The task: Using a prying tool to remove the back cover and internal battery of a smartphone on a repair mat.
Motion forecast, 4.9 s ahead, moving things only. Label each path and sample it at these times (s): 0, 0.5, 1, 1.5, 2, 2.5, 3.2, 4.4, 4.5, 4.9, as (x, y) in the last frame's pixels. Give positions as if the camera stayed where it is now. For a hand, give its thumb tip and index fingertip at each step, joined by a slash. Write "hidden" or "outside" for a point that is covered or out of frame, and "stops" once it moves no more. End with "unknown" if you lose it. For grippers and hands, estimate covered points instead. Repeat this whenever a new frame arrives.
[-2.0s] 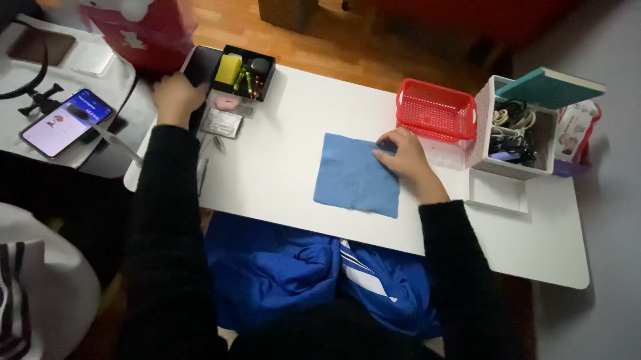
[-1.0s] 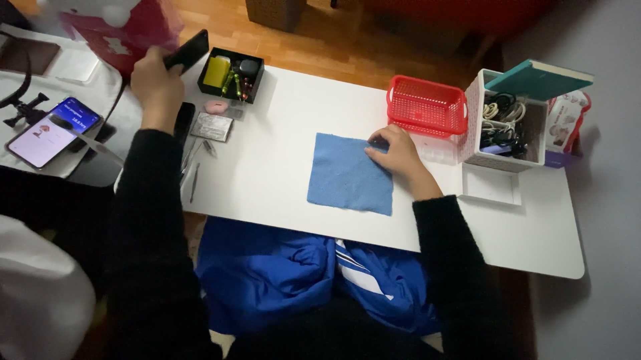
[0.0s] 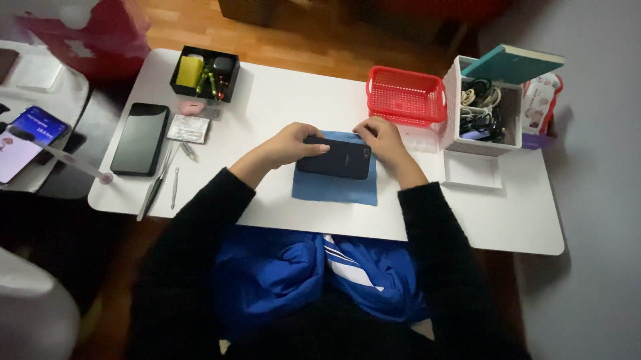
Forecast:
left hand: (327, 149)/(325, 143) (334, 158)/(331, 148) (331, 157)/(336, 144) (341, 180)/(345, 149) (336, 176)/(338, 143) (333, 147)/(331, 119) (339, 174)/(343, 144) (330, 194)/(327, 191) (330, 204)/(327, 200) (329, 181)/(323, 146)
right hand: (354, 129)/(353, 132) (363, 117)/(356, 129) (360, 118)/(355, 130) (358, 122)/(357, 130) (361, 121)/(354, 125) (350, 130)/(349, 126) (339, 143)/(337, 127) (342, 183)/(335, 182) (340, 194)/(334, 193) (355, 162)/(345, 152)

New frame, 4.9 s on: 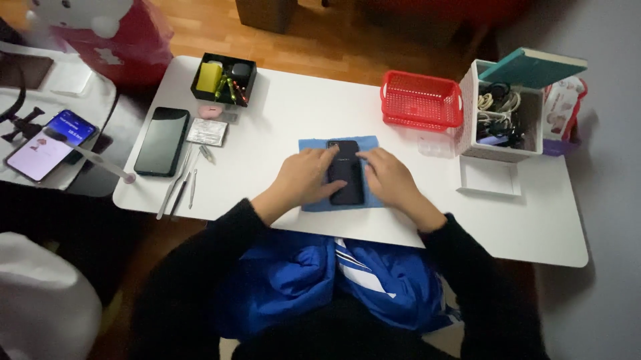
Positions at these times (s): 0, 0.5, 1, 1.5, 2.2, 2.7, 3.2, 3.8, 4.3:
dark navy smartphone: (346, 173) (347, 172) (349, 170) (347, 149) (334, 156) (335, 161) (336, 150) (332, 156) (331, 156)
black-handled thin pry tool: (181, 190) (181, 190) (181, 190) (181, 190) (181, 190) (181, 190) (181, 190) (191, 173) (190, 175)
left hand: (341, 184)/(336, 149) (351, 184)/(336, 142) (355, 156)/(352, 122) (343, 110)/(344, 105) (342, 111)/(349, 130) (345, 116)/(347, 137) (339, 115)/(346, 134) stops
right hand: (367, 166)/(358, 155) (365, 155)/(357, 138) (369, 149)/(362, 147) (365, 148)/(362, 144) (349, 180)/(356, 159) (359, 145)/(360, 139) (200, 168)/(169, 147) (169, 206)/(134, 202) (168, 208)/(156, 209)

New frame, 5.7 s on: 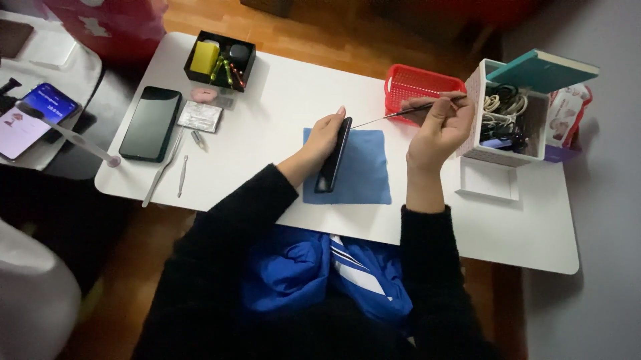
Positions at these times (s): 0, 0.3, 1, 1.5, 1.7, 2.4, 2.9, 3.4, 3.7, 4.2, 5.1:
black-handled thin pry tool: (411, 110) (411, 111) (412, 111) (410, 116) (408, 120) (410, 116) (410, 116) (410, 117) (413, 118) (222, 165) (202, 164)
right hand: (451, 98)/(444, 95) (445, 98)/(440, 96) (449, 101)/(443, 97) (430, 105)/(430, 104) (424, 107)/(431, 110) (433, 107)/(433, 104) (431, 107)/(431, 107) (430, 105)/(429, 108) (439, 106)/(442, 108) (202, 184)/(206, 185) (146, 200)/(141, 206)

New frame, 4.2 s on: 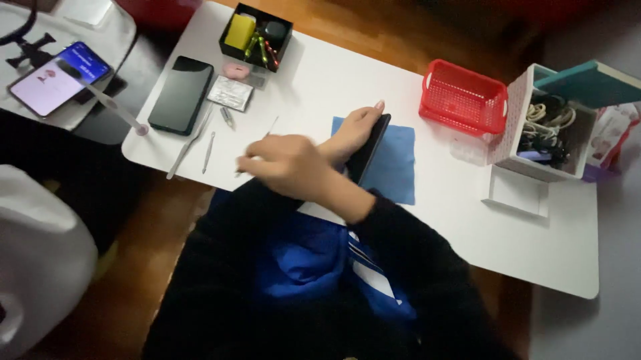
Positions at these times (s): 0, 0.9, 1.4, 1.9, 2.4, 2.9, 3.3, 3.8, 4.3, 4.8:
dark navy smartphone: (369, 149) (362, 149) (363, 148) (361, 148) (363, 146) (364, 146) (366, 148) (380, 135) (373, 133) (375, 141)
black-handled thin pry tool: (256, 146) (231, 142) stops
silver bent tweezers: (189, 143) (199, 136) (472, 102) (461, 118) (454, 135) (451, 133) (452, 146) (460, 142) (470, 130) (429, 135)
left hand: (381, 104)/(382, 123) (384, 105)/(384, 123) (382, 99)/(366, 122) (380, 99)/(376, 123) (381, 94)/(376, 121) (381, 94)/(375, 121) (378, 93)/(373, 116) (389, 94)/(380, 103) (382, 84)/(374, 98) (389, 95)/(377, 106)
right hand: (238, 163)/(241, 165) (174, 172)/(169, 177) (519, 91)/(514, 85) (448, 114)/(429, 126) (440, 125)/(431, 131) (436, 127)/(427, 132) (431, 134)/(426, 141) (444, 133)/(432, 140) (473, 116)/(455, 137) (419, 129)/(421, 119)

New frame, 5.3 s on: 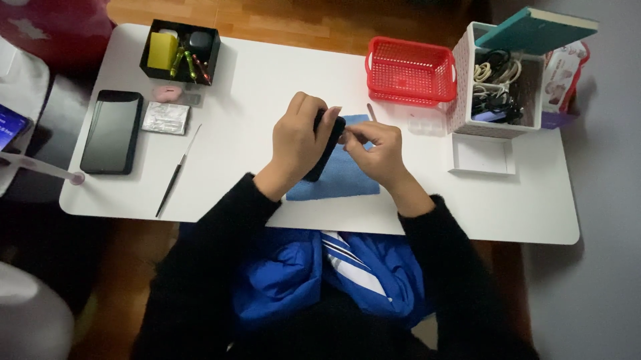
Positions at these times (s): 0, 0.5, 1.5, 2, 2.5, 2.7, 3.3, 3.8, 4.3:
dark navy smartphone: (324, 148) (332, 141) (335, 136) (330, 140) (324, 147) (306, 133) (317, 182) (322, 168) (324, 172)
silver bent tweezers: (372, 113) (372, 113) (372, 113) (372, 113) (372, 113) (372, 113) (372, 113) (382, 138) (377, 112)
small black SIM tray: hidden hidden hidden (349, 132) (343, 139) (367, 132) (425, 86) (408, 78) (408, 78)
left hand: (337, 108)/(324, 113) (342, 112)/(326, 118) (345, 120)/(328, 121) (345, 122)/(328, 126) (337, 107)/(322, 114) (307, 88)/(297, 98) (347, 131)/(337, 148) (333, 110)/(330, 135) (337, 118)/(330, 136)
right hand: (343, 131)/(337, 134) (347, 128)/(344, 133) (345, 130)/(345, 132) (345, 132)/(349, 133) (341, 127)/(341, 138) (369, 112)/(365, 125) (427, 78)/(432, 71) (384, 139)/(396, 137) (392, 119)/(393, 118)

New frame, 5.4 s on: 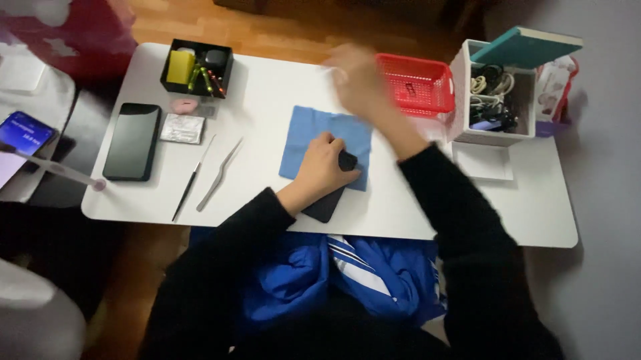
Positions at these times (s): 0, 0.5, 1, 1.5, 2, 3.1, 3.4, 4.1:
dark navy smartphone: (330, 190) (334, 184) (344, 163) (330, 166) (330, 166) (330, 166) (330, 166) (338, 163)
small black SIM tray: (411, 91) (406, 84) (458, 94) (460, 167) stops
left hand: (356, 173)/(341, 154) (362, 169)/(358, 138) (365, 171)/(377, 124) (330, 275)/(308, 267) (168, 281)/(151, 279) (150, 203)/(157, 197) (184, 171)/(196, 162) (337, 190)/(330, 149)
right hand: (337, 70)/(324, 66) (409, 91)/(419, 91) (452, 97)/(456, 94) (476, 159)/(478, 158) (476, 157)/(462, 162) (483, 159)/(461, 168) (489, 158)/(472, 163) (525, 81)/(527, 77)

